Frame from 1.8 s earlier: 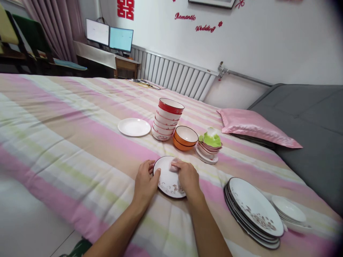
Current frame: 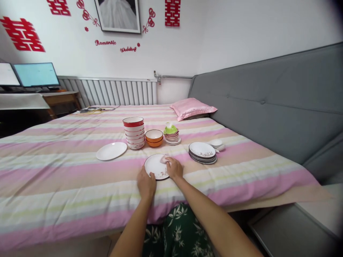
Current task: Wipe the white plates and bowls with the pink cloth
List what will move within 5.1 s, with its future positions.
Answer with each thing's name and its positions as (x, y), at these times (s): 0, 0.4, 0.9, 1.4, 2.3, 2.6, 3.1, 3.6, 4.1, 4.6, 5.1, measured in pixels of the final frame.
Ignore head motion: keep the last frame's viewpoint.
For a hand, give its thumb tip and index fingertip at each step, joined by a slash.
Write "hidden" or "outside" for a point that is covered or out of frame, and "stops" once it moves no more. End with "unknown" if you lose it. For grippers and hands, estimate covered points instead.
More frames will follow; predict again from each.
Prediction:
pink cloth: (165, 159) (166, 162) (157, 174) (151, 162) (157, 173) (150, 167) (156, 161) (165, 157) (165, 159) (160, 157) (159, 152)
right hand: (169, 163)/(166, 158) (170, 167)/(167, 164) (157, 176)/(154, 175) (153, 162)/(152, 161) (159, 176)/(156, 175) (151, 168)/(148, 167) (158, 161)/(156, 160) (158, 150)/(158, 149) (174, 147)/(170, 149) (164, 148)/(164, 148) (164, 143)/(164, 143)

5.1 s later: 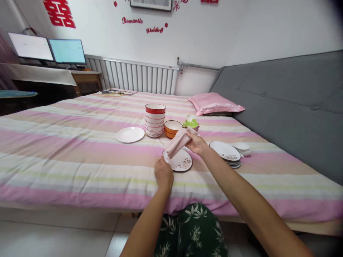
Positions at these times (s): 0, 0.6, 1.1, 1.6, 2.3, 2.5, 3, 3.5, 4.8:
pink cloth: (179, 142) (178, 159) (176, 156) (167, 155) (184, 162) (182, 155) (165, 156) (179, 171) (170, 161)
right hand: (186, 134)/(185, 134) (180, 165)/(175, 155) (178, 159)/(177, 151) (167, 159)/(163, 152) (186, 165)/(180, 159) (185, 158)/(181, 151) (167, 157)/(163, 150) (180, 172)/(174, 166) (170, 165)/(164, 159)

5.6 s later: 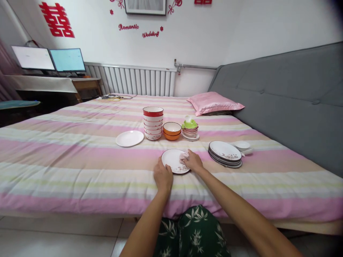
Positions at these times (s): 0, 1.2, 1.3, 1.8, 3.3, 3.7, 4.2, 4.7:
white floral plate with dark rim: (176, 161) (164, 148) (164, 148) (158, 148) (174, 146) (169, 144) (162, 142) (158, 142)
pink cloth: (184, 157) (175, 135) (175, 136) (173, 136) (183, 137) (180, 136) (176, 137) (173, 138)
left hand: (166, 165)/(160, 157) (159, 144)/(158, 147) (157, 143)/(158, 149) (146, 150)/(151, 147) (175, 152)/(170, 149) (173, 150)/(166, 146) (170, 148)/(162, 144) (167, 148)/(162, 144)
right hand: (184, 159)/(187, 150) (172, 140)/(169, 133) (172, 140)/(171, 134) (168, 139)/(168, 137) (182, 134)/(180, 132) (178, 135)/(177, 132) (173, 139)/(171, 136) (172, 138)/(168, 136)

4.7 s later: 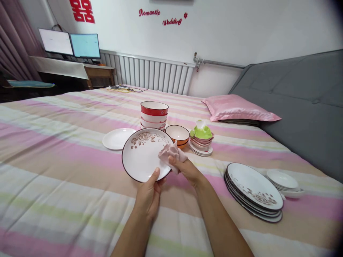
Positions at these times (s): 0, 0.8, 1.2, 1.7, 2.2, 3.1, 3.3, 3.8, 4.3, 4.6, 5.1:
white floral plate with dark rim: (148, 155) (146, 155) (165, 161) (163, 160) (165, 160) (175, 164) (171, 158) (165, 155) (175, 164) (173, 178) (171, 181)
pink cloth: (171, 155) (189, 150) (193, 143) (180, 146) (181, 149) (187, 151) (186, 149) (184, 150) (193, 152) (187, 160) (185, 163)
left hand: (160, 168)/(155, 160) (158, 168)/(153, 161) (172, 174)/(165, 166) (171, 174)/(164, 165) (173, 175)/(166, 166) (164, 171)/(167, 167) (175, 175)/(168, 163) (169, 173)/(163, 160) (169, 177)/(168, 165) (160, 174)/(162, 172) (157, 172)/(163, 174)
right hand: (170, 156)/(166, 150) (208, 138)/(197, 134) (207, 140)/(190, 131) (179, 147)/(191, 133) (180, 148)/(179, 144) (185, 150)/(184, 146) (183, 146)/(184, 143) (179, 155)/(178, 148) (187, 157)/(186, 146) (184, 167)/(180, 155) (180, 171)/(177, 162)

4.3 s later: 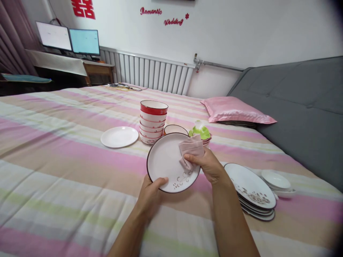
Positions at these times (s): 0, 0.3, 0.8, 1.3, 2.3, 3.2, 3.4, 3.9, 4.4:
white floral plate with dark rim: (174, 163) (171, 177) (169, 179) (175, 155) (174, 161) (182, 176) (182, 178) (179, 186) (181, 186)
pink cloth: (191, 151) (186, 159) (183, 161) (191, 152) (192, 153) (191, 158) (189, 163) (177, 173) (182, 171)
left hand: (167, 175)/(167, 164) (158, 172)/(161, 170) (156, 170)/(161, 172) (167, 169)/(170, 168) (170, 174)/(170, 170) (170, 183)/(176, 176) (169, 184)/(176, 174) (167, 188)/(176, 182) (171, 184)/(177, 177)
right hand: (186, 156)/(184, 145) (182, 166)/(178, 154) (179, 169)/(175, 161) (185, 149)/(186, 146) (185, 153)/(187, 146) (188, 169)/(185, 163) (189, 172)/(185, 170) (189, 176)/(179, 175) (190, 174)/(182, 172)

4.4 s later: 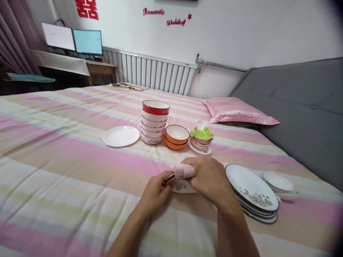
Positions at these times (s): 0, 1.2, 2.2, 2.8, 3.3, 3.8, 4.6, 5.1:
white floral plate with dark rim: (182, 186) (170, 160) (177, 165) (165, 157) (161, 155) (164, 156) (182, 172) (184, 180)
pink cloth: (183, 171) (189, 157) (194, 159) (182, 155) (180, 155) (183, 155) (196, 153) (180, 152)
left hand: (172, 183)/(179, 177) (173, 177)/(167, 163) (160, 166)/(169, 167) (169, 172)/(165, 158) (168, 171)/(160, 156) (169, 173)/(164, 160) (175, 190)/(174, 176) (178, 194)/(181, 178)
right hand: (192, 174)/(184, 172) (182, 151)/(183, 147) (188, 150)/(188, 149) (179, 155)/(176, 146) (174, 167)/(173, 148) (179, 151)/(180, 144) (193, 150)/(195, 149) (181, 155)/(174, 149)

